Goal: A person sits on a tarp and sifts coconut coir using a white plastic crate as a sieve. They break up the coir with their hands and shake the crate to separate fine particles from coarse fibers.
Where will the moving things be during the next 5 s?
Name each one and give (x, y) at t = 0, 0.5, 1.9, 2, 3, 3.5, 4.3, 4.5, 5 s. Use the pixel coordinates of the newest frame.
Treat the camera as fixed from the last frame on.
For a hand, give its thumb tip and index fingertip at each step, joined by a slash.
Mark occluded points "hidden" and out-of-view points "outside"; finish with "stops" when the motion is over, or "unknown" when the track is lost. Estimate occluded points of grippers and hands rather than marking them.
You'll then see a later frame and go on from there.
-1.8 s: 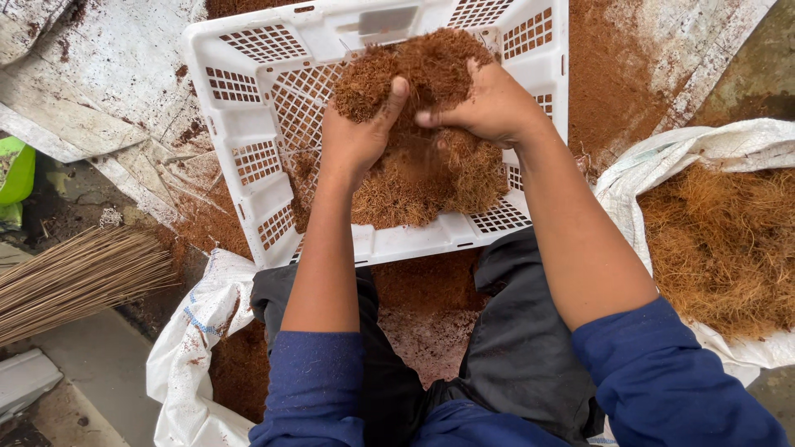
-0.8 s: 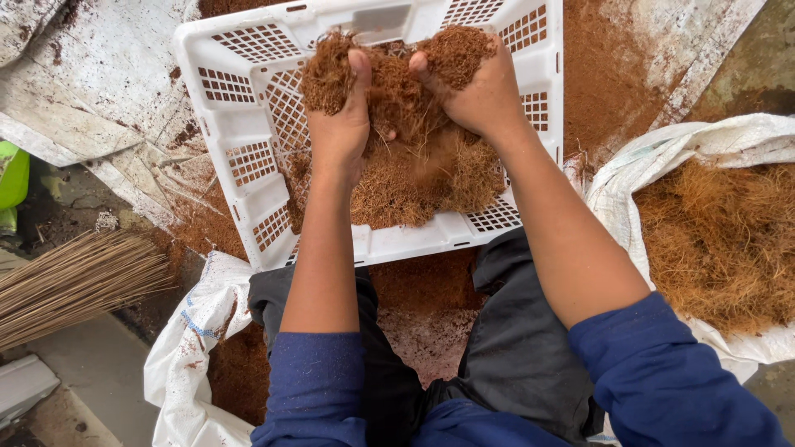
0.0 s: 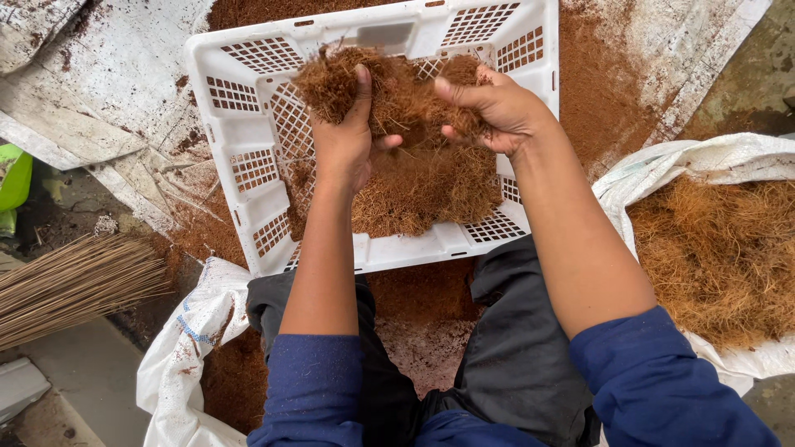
clump of brown coconut coir: (400, 137) (401, 139) (389, 147) (386, 147) (388, 154) (397, 157) (396, 156) (398, 155) (407, 158)
left hand: (367, 79)/(331, 86) (363, 81)/(367, 74) (298, 72)/(334, 100) (293, 75)/(308, 77) (364, 85)/(349, 101) (378, 134)/(320, 116) (459, 181)/(420, 142) (457, 171)/(426, 157) (389, 133)/(382, 122)
right hand: (441, 99)/(467, 80) (451, 87)/(454, 68) (418, 170)/(411, 100) (397, 166)/(387, 115) (397, 149)/(397, 120) (413, 180)/(405, 136) (411, 93)/(414, 100) (426, 64)/(435, 106) (416, 161)/(449, 152)

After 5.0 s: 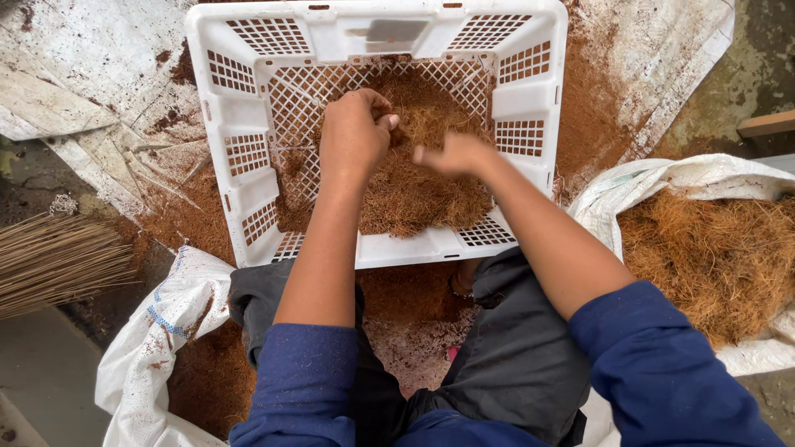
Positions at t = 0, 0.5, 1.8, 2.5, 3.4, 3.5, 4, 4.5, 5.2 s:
white plastic crate: (378, 134) (378, 134) (379, 137) (394, 111) (412, 102) (412, 104) (422, 97) (417, 96) (409, 97)
clump of brown coconut coir: (407, 155) (404, 159) (407, 159) (420, 139) (443, 123) (445, 124) (473, 103) (461, 79) (464, 91)
left hand: (397, 127)/(391, 116) (380, 106)/(385, 106) (269, 164)/(210, 165) (173, 134)/(185, 128) (169, 96)/(183, 144) (190, 98)/(203, 138) (184, 85)/(189, 139) (191, 91)/(206, 138) (216, 114)/(227, 133)
right hand: (417, 159)/(446, 153) (428, 167)/(454, 157) (547, 139)/(577, 118) (625, 111)/(618, 113) (658, 76)/(645, 108) (638, 87)/(623, 111) (665, 77)/(656, 105) (642, 90)/(633, 113) (647, 97)/(643, 88)

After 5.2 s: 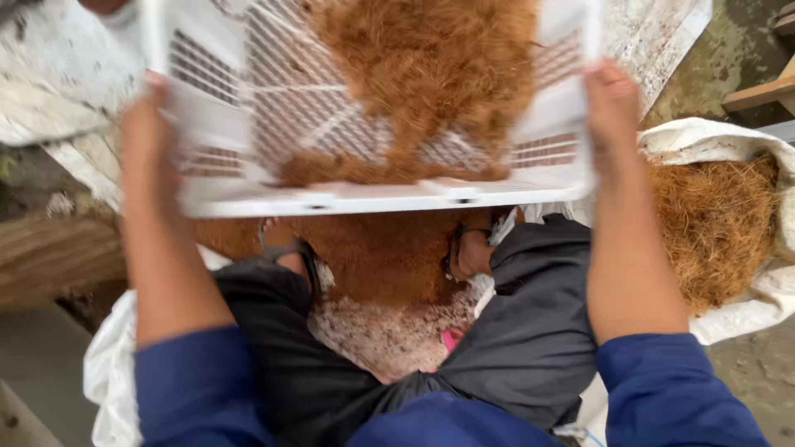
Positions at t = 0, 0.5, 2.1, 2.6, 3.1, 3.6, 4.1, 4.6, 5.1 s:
white plastic crate: (379, 75) (389, 61) (404, 47) (388, 61) (395, 74) (390, 73) (388, 58) (390, 72) (394, 54)
clump of brown coconut coir: (429, 62) (436, 62) (440, 28) (405, 81) (422, 68) (428, 42) (413, 47) (410, 69) (415, 26)
left hand: (187, 98)/(200, 116) (122, 48)/(152, 94) (174, 70)/(212, 92) (178, 74)/(200, 95) (167, 77)/(193, 104) (171, 76)/(180, 117) (135, 62)/(171, 95) (173, 85)/(197, 107) (182, 85)/(210, 97)
right hand: (609, 56)/(606, 48) (662, 17)/(644, 33) (663, 53)/(647, 64) (635, 38)/(623, 58) (623, 50)/(608, 53) (603, 49)/(589, 67) (643, 44)/(632, 27) (596, 66)/(584, 65) (611, 65)/(603, 57)

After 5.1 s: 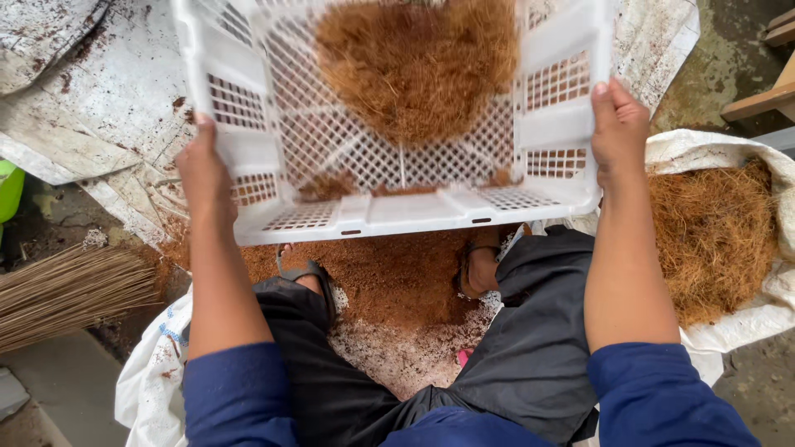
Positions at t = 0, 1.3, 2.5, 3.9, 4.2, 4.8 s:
white plastic crate: (397, 93) (399, 70) (387, 120) (397, 93) (396, 81) (398, 54)
clump of brown coconut coir: (416, 68) (422, 40) (411, 115) (442, 49) (433, 26) outside
left hand: (213, 128)/(236, 137) (187, 114)/(207, 154) (202, 132)/(209, 140) (205, 119)/(218, 153) (196, 122)/(228, 136) (184, 112)/(216, 122)
right hand: (597, 93)/(591, 86) (618, 80)/(610, 71) (579, 97)/(570, 87) (605, 87)/(610, 74) (612, 85)/(605, 78) (628, 74)/(609, 66)

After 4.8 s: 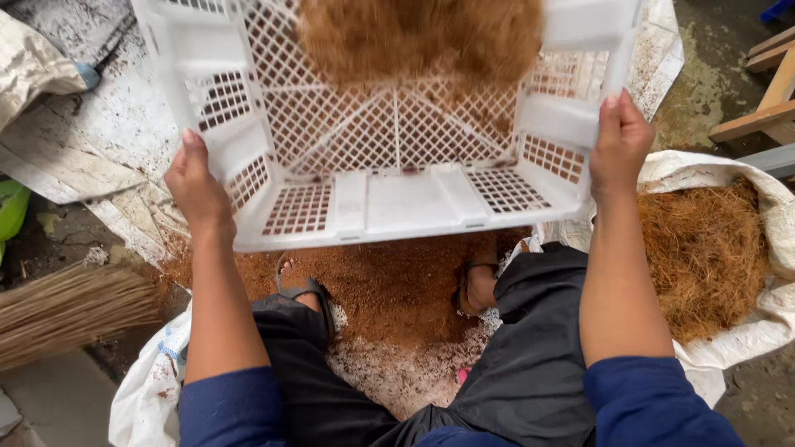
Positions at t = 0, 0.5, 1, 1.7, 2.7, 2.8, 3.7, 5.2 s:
white plastic crate: (395, 87) (392, 125) (396, 93) (391, 87) (396, 77) (394, 108) (388, 129) (395, 117)
clump of brown coconut coir: (420, 37) (409, 73) (417, 52) (408, 37) (408, 46) (409, 73) (426, 161) (399, 108)
left hand: (193, 140)/(223, 149) (221, 159)/(243, 175) (200, 132)/(235, 162) (195, 138)/(226, 165) (180, 140)/(220, 165) (208, 153)/(238, 167) (222, 145)/(223, 169) (211, 152)/(230, 158)
right hand: (611, 105)/(594, 97) (568, 113)/(562, 104) (603, 104)/(592, 100) (594, 98)/(576, 106) (619, 101)/(595, 109) (587, 109)/(570, 119) (576, 118)/(569, 118) (592, 114)/(580, 111)

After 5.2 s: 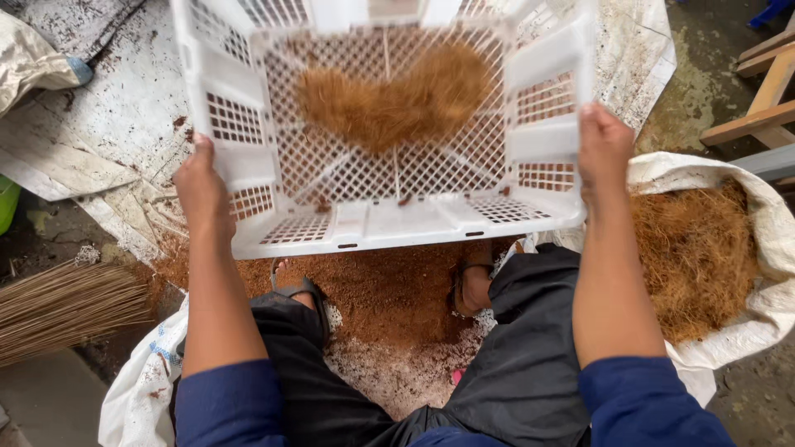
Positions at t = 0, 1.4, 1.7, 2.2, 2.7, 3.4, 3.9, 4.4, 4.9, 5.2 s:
white plastic crate: (391, 114) (393, 125) (373, 136) (389, 117) (390, 112) (389, 100) (389, 122) (388, 102) (384, 129) (380, 131)
clump of brown coconut coir: (395, 106) (410, 174) (390, 175) (412, 85) (418, 80) (405, 47) (422, 51) (425, 94) (393, 164) (392, 161)
left hand: (205, 147)/(223, 154) (216, 150)/(240, 167) (178, 158)/(192, 193) (211, 150)/(217, 166) (190, 146)/(218, 157) (193, 136)/(217, 144) (202, 154)/(222, 161) (190, 141)/(214, 150) (207, 154)/(221, 165) (208, 157)/(219, 169)
right hand: (587, 114)/(575, 111) (588, 112)/(575, 116) (548, 122)/(541, 115) (575, 118)/(561, 120) (589, 113)/(575, 110) (598, 112)/(583, 109) (577, 118)/(563, 118) (594, 119)/(575, 119) (566, 125)/(553, 122) (565, 128)/(552, 124)

